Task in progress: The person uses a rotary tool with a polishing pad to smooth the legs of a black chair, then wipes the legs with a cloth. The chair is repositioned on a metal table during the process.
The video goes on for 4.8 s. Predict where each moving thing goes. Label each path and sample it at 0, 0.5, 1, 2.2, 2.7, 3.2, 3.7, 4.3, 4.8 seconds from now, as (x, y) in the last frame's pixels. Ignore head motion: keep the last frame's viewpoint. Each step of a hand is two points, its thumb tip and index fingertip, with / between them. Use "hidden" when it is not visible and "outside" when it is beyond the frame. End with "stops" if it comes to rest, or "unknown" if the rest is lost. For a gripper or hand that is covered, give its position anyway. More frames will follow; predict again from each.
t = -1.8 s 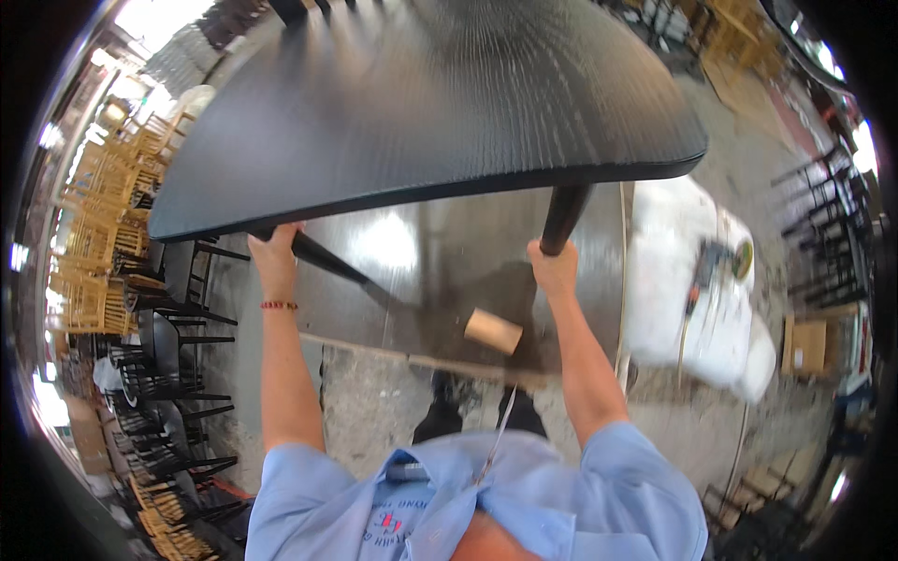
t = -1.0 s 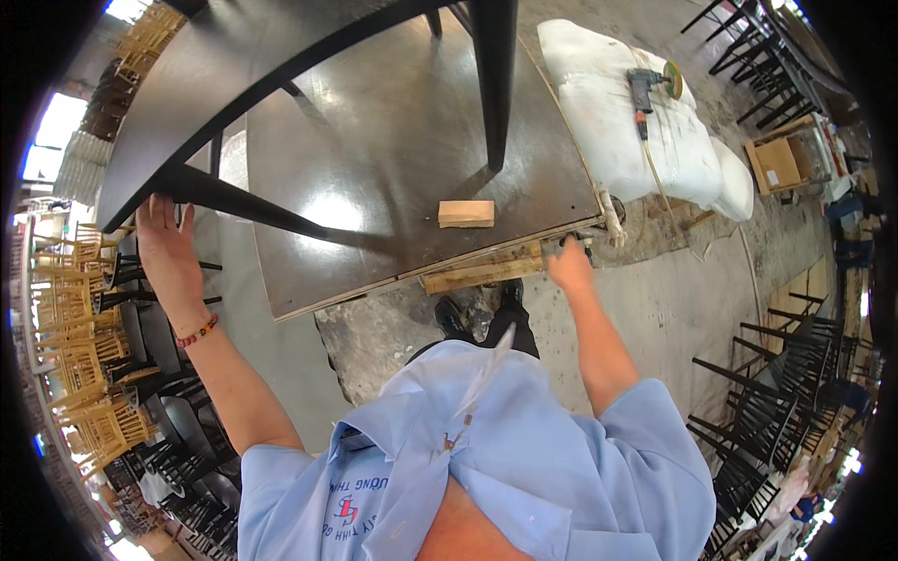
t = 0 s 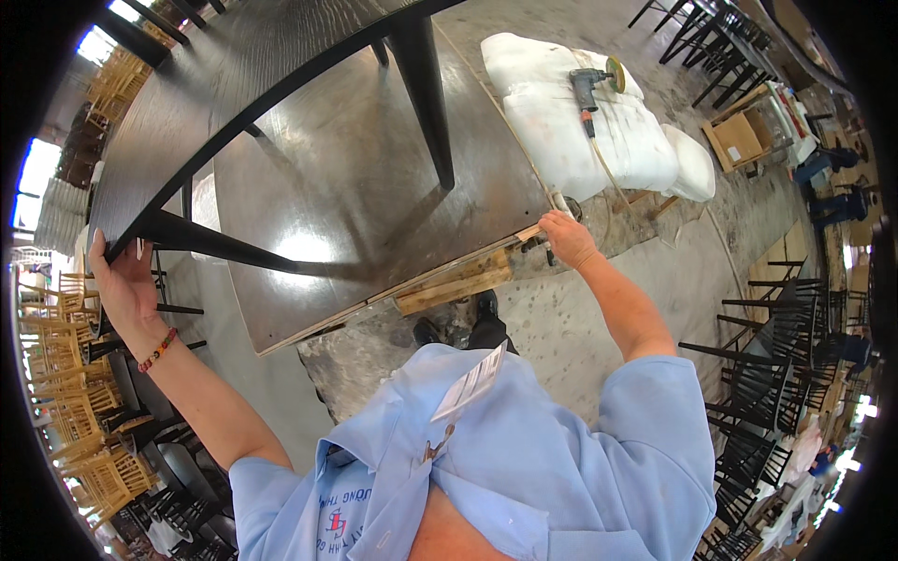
black wooden chair: (232, 84) (224, 89) (296, 65) (317, 53) (478, 112) (628, 206) (713, 255) (733, 165) (680, 152)
left hand: (97, 234)/(110, 227) (95, 240)/(109, 227) (95, 238)/(111, 220) (146, 239)/(150, 226) (206, 273)/(233, 233) unknown
right hand: (546, 231)/(540, 224) (535, 234)/(525, 221) (521, 224)/(512, 200) (493, 36)/(473, 19) unknown

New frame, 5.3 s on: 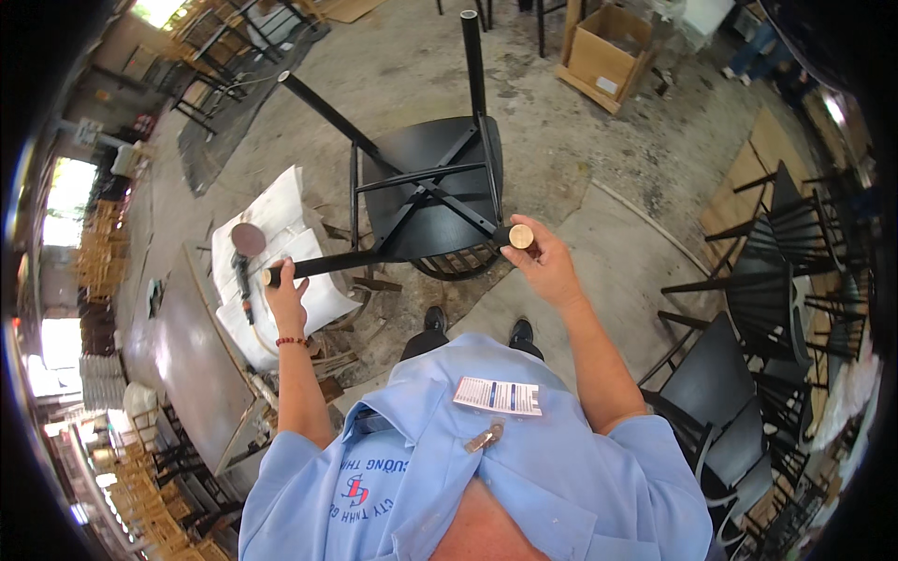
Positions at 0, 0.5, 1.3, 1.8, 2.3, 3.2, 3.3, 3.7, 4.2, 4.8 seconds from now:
rotary tool with yellow disc pad: (243, 264) (243, 264) (243, 266) (226, 270) (392, 372) (675, 172) (673, 161) (605, 222) (597, 144) (600, 172)
left hand: (287, 261)/(285, 259) (284, 279)/(270, 264) (253, 295)/(253, 308) (219, 292)/(221, 293) (365, 417)/(363, 400) (529, 273)/(503, 257) (542, 239)/(515, 226) (532, 214)/(517, 210) stops
right hand: (504, 251)/(513, 220) (506, 247)/(510, 214) (569, 229)/(561, 207) (570, 250)/(562, 250) (499, 317)/(492, 320) (685, 192)/(674, 166) (683, 200)/(681, 149) (634, 260)/(605, 222) (622, 199)/(594, 148) (627, 208)/(599, 166)

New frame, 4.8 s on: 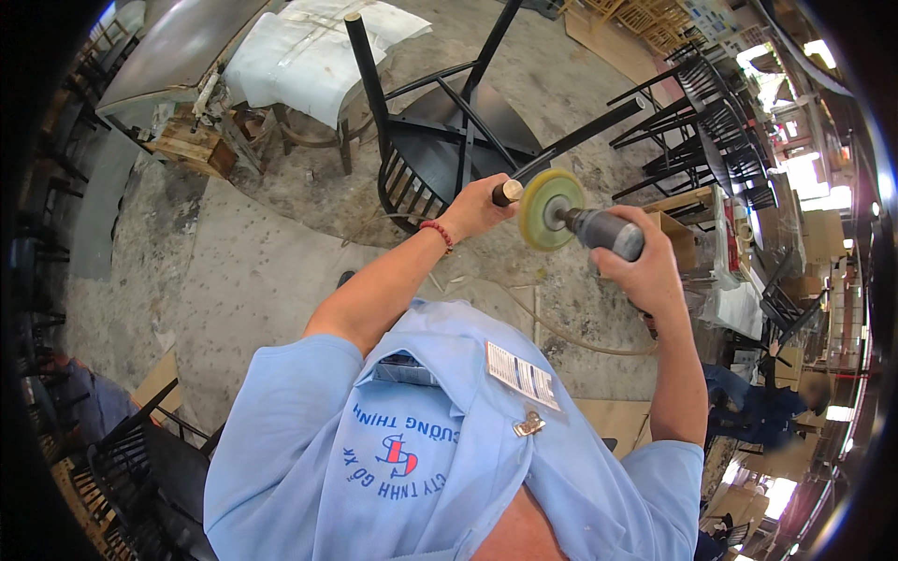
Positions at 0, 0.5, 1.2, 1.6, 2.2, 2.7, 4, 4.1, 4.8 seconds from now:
rotary tool with yellow disc pad: (599, 230) (605, 190) (573, 210) (574, 188) (620, 243) (598, 268) (569, 216) (567, 213) (535, 267)
left hand: (517, 207)/(514, 195) (509, 209)/(505, 199) (519, 207)/(509, 194) (512, 206)/(504, 197) (506, 228)/(500, 213) (508, 242)/(512, 223) stops
right hand: (600, 252)/(611, 217) (609, 209)/(607, 182) (581, 233)/(579, 190) (587, 201)/(583, 171) (632, 240)/(626, 239) (617, 249)/(602, 274) (574, 201)/(586, 219) (569, 201)/(584, 217) (520, 302)/(556, 254)

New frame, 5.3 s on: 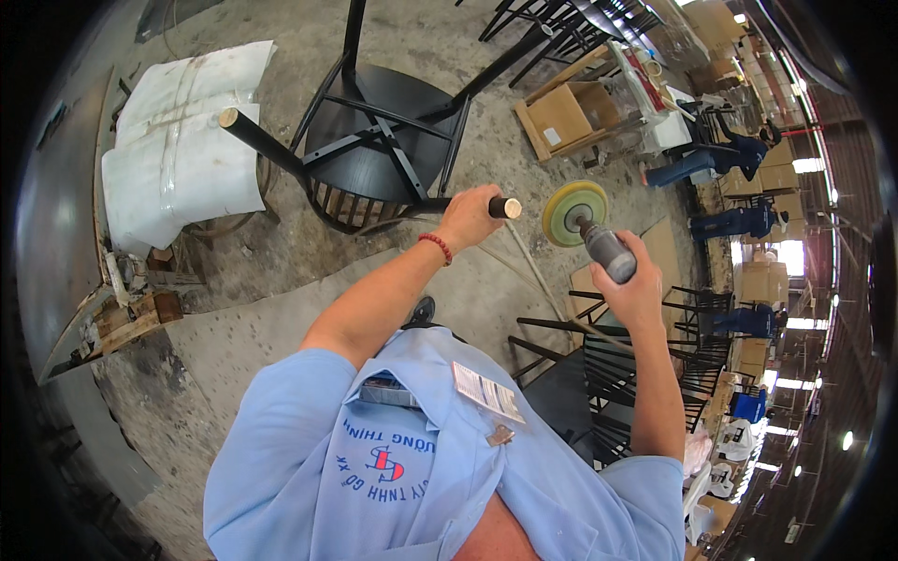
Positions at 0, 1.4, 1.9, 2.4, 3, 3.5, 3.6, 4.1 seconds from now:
black wooden chair: (379, 133) (486, 138) (499, 140) (486, 140) (454, 128) (383, 130) (368, 124) (322, 123)
rotary tool with yellow disc pad: (603, 245) (558, 236) (533, 280) (559, 251) (592, 169) (574, 106) (547, 81) (351, 28)
left hand: (502, 217)/(497, 204) (478, 218)/(471, 189) (477, 212)/(460, 199) (456, 186)/(462, 190) (482, 215)/(477, 194) (262, 164)/(254, 164) (238, 138)/(229, 135) (237, 118)/(261, 115)
right hand: (589, 268)/(609, 232) (562, 241)/(563, 231) (534, 282)/(536, 276) (559, 272)/(566, 237) (599, 180)/(593, 156) (581, 115)/(580, 97) (555, 90)/(556, 71) (359, 38)/(369, 12)

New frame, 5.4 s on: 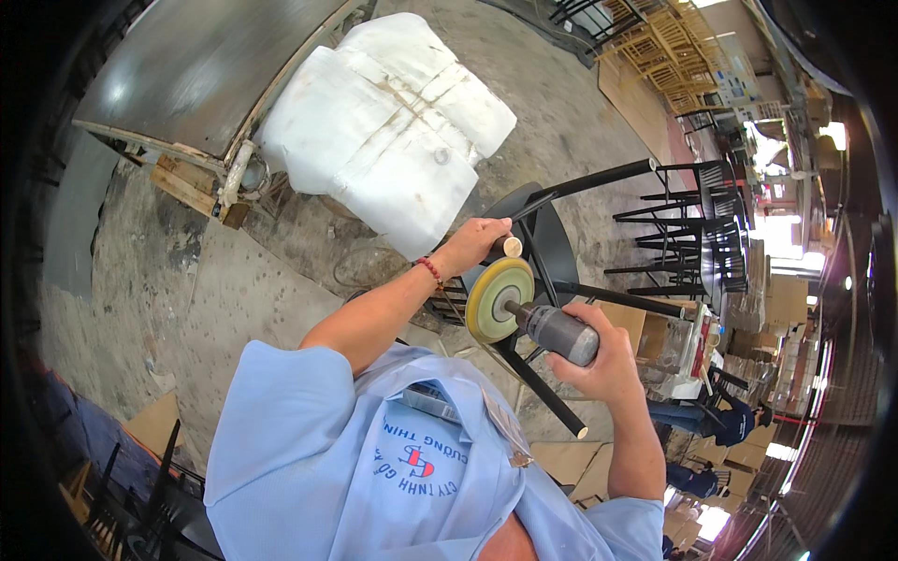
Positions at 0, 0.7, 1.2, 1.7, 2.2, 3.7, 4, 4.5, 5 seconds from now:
black wooden chair: (533, 245) (505, 280) (537, 269) (547, 281) (538, 272) (525, 274) stops
rotary tool with yellow disc pad: (550, 328) (575, 278) (712, 360) (703, 345) (722, 328) (586, 535) (509, 514) (359, 367) (400, 122)
left hand: (509, 221)/(513, 245) (507, 217)/(515, 237) (517, 246)/(504, 246) (489, 215)/(478, 236) (484, 222)/(477, 241) (493, 247)/(509, 250) (490, 231)/(505, 223) (440, 181)/(449, 179) (228, 213)/(219, 214)
right hand: (556, 354)/(572, 307) (574, 306)/(590, 260) (712, 366)/(717, 359) (706, 337)/(703, 341) (724, 319)/(720, 323) (599, 552)/(607, 527) (526, 524)/(530, 505) (369, 355)/(375, 343) (423, 100)/(443, 111)

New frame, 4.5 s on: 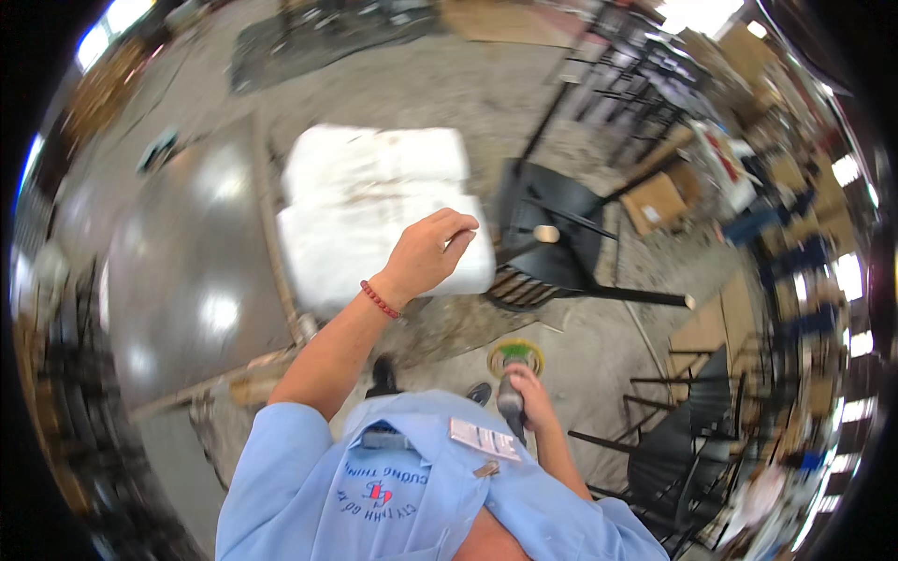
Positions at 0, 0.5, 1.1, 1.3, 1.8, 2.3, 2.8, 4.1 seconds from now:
rotary tool with yellow disc pad: (512, 390) (382, 214) (368, 187) stops
rolled whitish cloth: (311, 349) (311, 349) (355, 341) (476, 339) (722, 321) (710, 302) (716, 310) (316, 323)
left hand: (464, 239)/(467, 232) (332, 379)/(323, 385) (363, 358)/(363, 354) (461, 353)/(457, 338) (536, 250)/(522, 221) (537, 233)/(533, 229) (535, 233)/(532, 229) (393, 456)/(392, 455)
right hand: (512, 376)/(508, 366) (382, 187)/(400, 179) (427, 352)/(412, 331) (478, 361)/(463, 340) (706, 312)/(708, 312) (698, 297)/(700, 298) (701, 301)/(701, 302) (323, 335)/(314, 320)

